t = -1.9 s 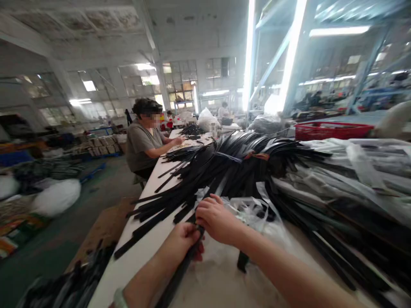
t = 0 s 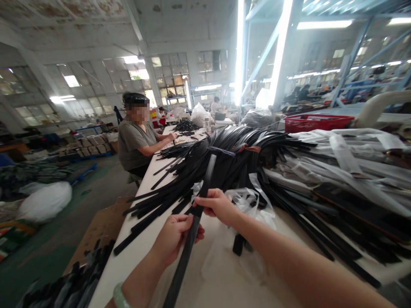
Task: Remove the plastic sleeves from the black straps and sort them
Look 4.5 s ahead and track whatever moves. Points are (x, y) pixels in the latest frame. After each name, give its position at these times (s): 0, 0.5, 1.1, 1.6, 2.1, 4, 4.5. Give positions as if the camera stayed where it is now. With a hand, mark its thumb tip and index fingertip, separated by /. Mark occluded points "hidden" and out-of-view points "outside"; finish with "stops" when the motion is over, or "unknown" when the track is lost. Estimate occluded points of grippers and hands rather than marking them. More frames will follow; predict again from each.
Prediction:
black strap: (191, 237) (187, 252) (179, 279) hidden hidden hidden hidden
clear plastic sleeve: (180, 272) (179, 278) (173, 298) hidden hidden hidden hidden
right hand: (195, 198)/(198, 207) (191, 210)/(197, 217) (188, 212)/(200, 222) (184, 252)/(187, 253) (202, 207)/(204, 212) (205, 209)/(197, 196) (186, 215)/(192, 219)

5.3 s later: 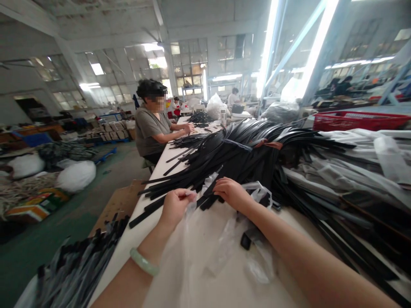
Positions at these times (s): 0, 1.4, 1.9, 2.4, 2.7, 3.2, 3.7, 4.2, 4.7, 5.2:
black strap: (211, 198) (213, 187) (218, 198) (202, 216) (208, 214) (205, 224) (197, 235) (206, 223) (198, 241) (177, 264)
clear plastic sleeve: (186, 248) (186, 247) (184, 254) (181, 243) (190, 243) (189, 252) (181, 268) (195, 251) (194, 253) (176, 267)
left hand: (198, 195)/(195, 196) (203, 206)/(203, 213) (215, 210)/(209, 220) (212, 206)/(207, 215) (216, 208)/(210, 219) (218, 207)/(220, 219) (217, 208)/(216, 223) (221, 210)/(220, 223) (223, 210)/(219, 223) (215, 203)/(209, 210)
right hand: (213, 192)/(211, 194) (210, 199)/(211, 203) (208, 201)/(216, 206) (206, 196)/(213, 200) (211, 186)/(223, 194) (210, 189)/(221, 196) (214, 185)/(226, 197) (215, 181)/(226, 189) (219, 178)/(230, 188) (206, 200)/(212, 202)

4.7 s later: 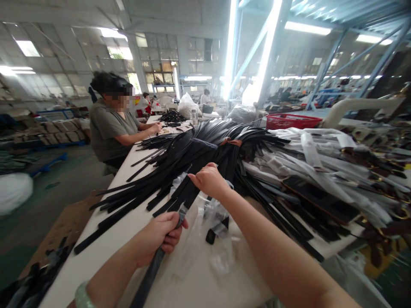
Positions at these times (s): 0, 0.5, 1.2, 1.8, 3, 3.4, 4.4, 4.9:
black strap: (161, 252) (132, 287) outside outside hidden hidden hidden hidden
clear plastic sleeve: (153, 269) (130, 291) outside outside hidden hidden hidden hidden
clear plastic sleeve: hidden hidden hidden hidden hidden hidden (194, 232) (108, 200)
left hand: (186, 214)/(185, 227) (177, 208)/(174, 216) outside outside unknown
right hand: (184, 180)/(197, 189) (169, 206)/(177, 206) (176, 202)/(183, 203) (153, 244)/(168, 246) (169, 215)/(164, 212) (170, 215)/(163, 212) (182, 205)/(183, 193) (185, 195)/(181, 184)

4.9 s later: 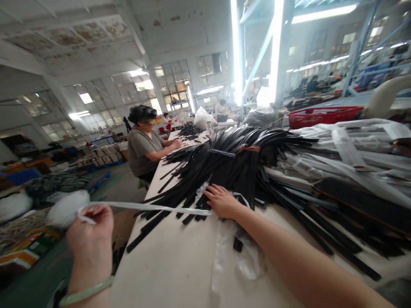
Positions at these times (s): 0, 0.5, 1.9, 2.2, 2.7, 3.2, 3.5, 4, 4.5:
black strap: hidden hidden (209, 209) (201, 202) (197, 208) (196, 208) (189, 215) (157, 235) (137, 245)
clear plastic sleeve: (148, 207) hidden (173, 249) (173, 250) (172, 251) (182, 224) (181, 220) (130, 247) (96, 267)
right hand: (208, 202)/(203, 192) (195, 202)/(193, 191) (209, 212)/(207, 211) (196, 204)/(197, 203) (196, 209)/(197, 210) (200, 209)/(203, 212) (201, 212)/(204, 212) (199, 212)/(203, 214) (202, 208)/(207, 210)

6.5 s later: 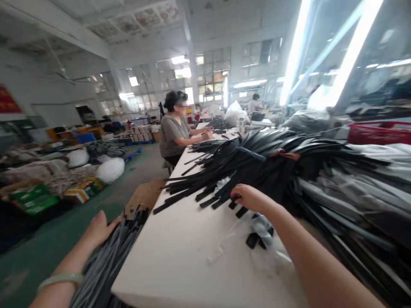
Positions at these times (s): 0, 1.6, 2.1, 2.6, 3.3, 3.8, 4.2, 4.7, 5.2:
black strap: hidden hidden hidden hidden hidden hidden (241, 200) (242, 197) (244, 169)
clear plastic sleeve: hidden hidden (148, 229) (204, 217) (198, 225) (203, 224) (198, 228) (205, 228) (203, 224)
right hand: (236, 199)/(232, 198) (213, 209)/(203, 203) (214, 210)/(206, 189) (209, 197)/(210, 201) (209, 200)/(212, 204) (207, 199)/(211, 208) (237, 184)/(243, 191) (235, 190)/(240, 195) (235, 171)/(239, 180)

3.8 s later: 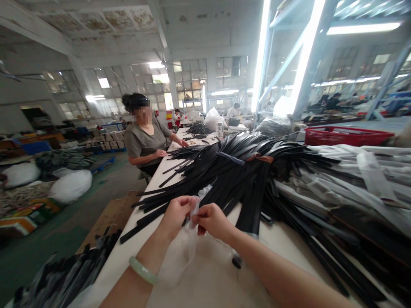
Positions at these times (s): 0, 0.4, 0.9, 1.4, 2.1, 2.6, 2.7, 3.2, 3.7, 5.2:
black strap: hidden (225, 212) (227, 208) (226, 179) (221, 185) (215, 191) (209, 194) (201, 197) (200, 202) (140, 246)
clear plastic sleeve: (183, 252) (177, 260) (186, 258) (183, 252) (180, 245) (178, 242) (181, 239) (178, 232) (144, 247) (123, 256)
left hand: (199, 200)/(198, 206) (203, 206)/(195, 213) (209, 215)/(202, 218) (206, 215)/(199, 216) (204, 206)/(199, 220) (199, 205)/(194, 218) (197, 203)/(194, 216) (197, 204)/(193, 216) (194, 201)/(192, 211) (194, 200)/(193, 212)
right hand: (188, 218)/(193, 229) (221, 195)/(227, 202) (218, 201)/(224, 206) (217, 182)/(222, 191) (208, 190)/(207, 202) (212, 186)/(210, 196) (205, 194)/(207, 204) (204, 194)/(208, 203) (204, 194)/(205, 203) (200, 200)/(200, 205)

